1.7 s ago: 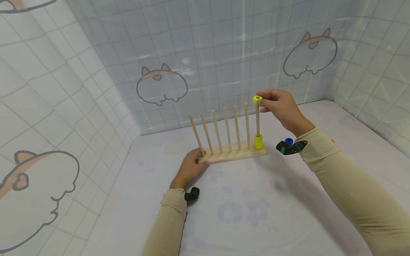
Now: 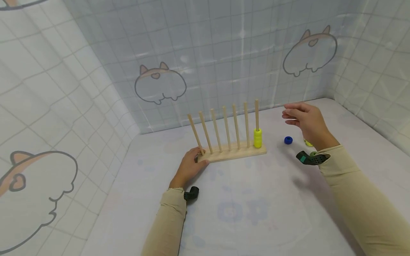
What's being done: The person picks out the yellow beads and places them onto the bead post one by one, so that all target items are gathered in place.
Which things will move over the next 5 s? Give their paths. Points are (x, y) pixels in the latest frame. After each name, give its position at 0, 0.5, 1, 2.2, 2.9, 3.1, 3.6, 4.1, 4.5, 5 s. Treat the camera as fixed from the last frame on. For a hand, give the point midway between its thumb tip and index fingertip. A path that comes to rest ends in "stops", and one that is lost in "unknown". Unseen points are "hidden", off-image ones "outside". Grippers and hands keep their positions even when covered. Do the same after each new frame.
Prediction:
right hand: (281, 107) (293, 113) (307, 117) (319, 127) (316, 131) (316, 132) (318, 131) (319, 131) (317, 132) (318, 129)

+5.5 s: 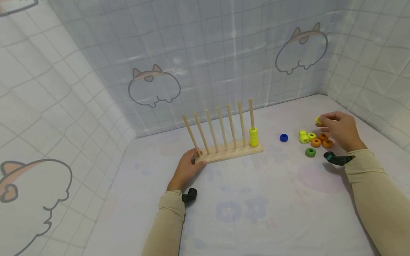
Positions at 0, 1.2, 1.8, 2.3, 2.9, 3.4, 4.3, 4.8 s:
yellow bead: (318, 121) (302, 115) (288, 116) (273, 115) (266, 110) (261, 105) (255, 96) (253, 95)
right hand: (317, 118) (299, 113) (283, 114) (269, 112) (262, 106) (256, 102) (250, 93) (247, 92)

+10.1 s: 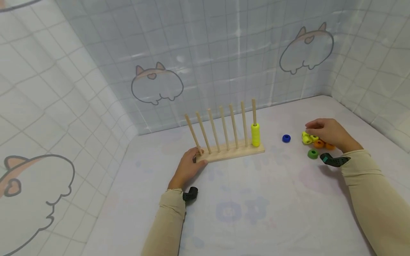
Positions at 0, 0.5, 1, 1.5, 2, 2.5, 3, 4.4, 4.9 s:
yellow bead: (305, 134) (305, 134) (304, 134) (303, 135) (303, 135) (303, 132) (305, 129) (299, 122) (293, 123)
right hand: (302, 128) (301, 131) (299, 131) (299, 131) (298, 131) (299, 128) (301, 124) (296, 116) (290, 118)

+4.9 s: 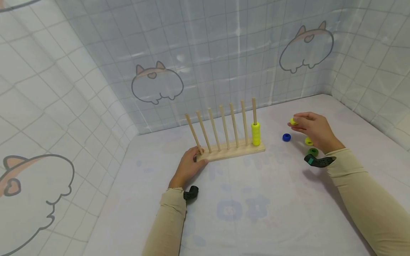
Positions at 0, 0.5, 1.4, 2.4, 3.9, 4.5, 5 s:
yellow bead: (293, 122) (289, 121) (283, 121) (275, 120) (263, 102) (258, 95) (256, 93)
right hand: (290, 117) (284, 119) (279, 117) (271, 118) (259, 99) (254, 93) (252, 90)

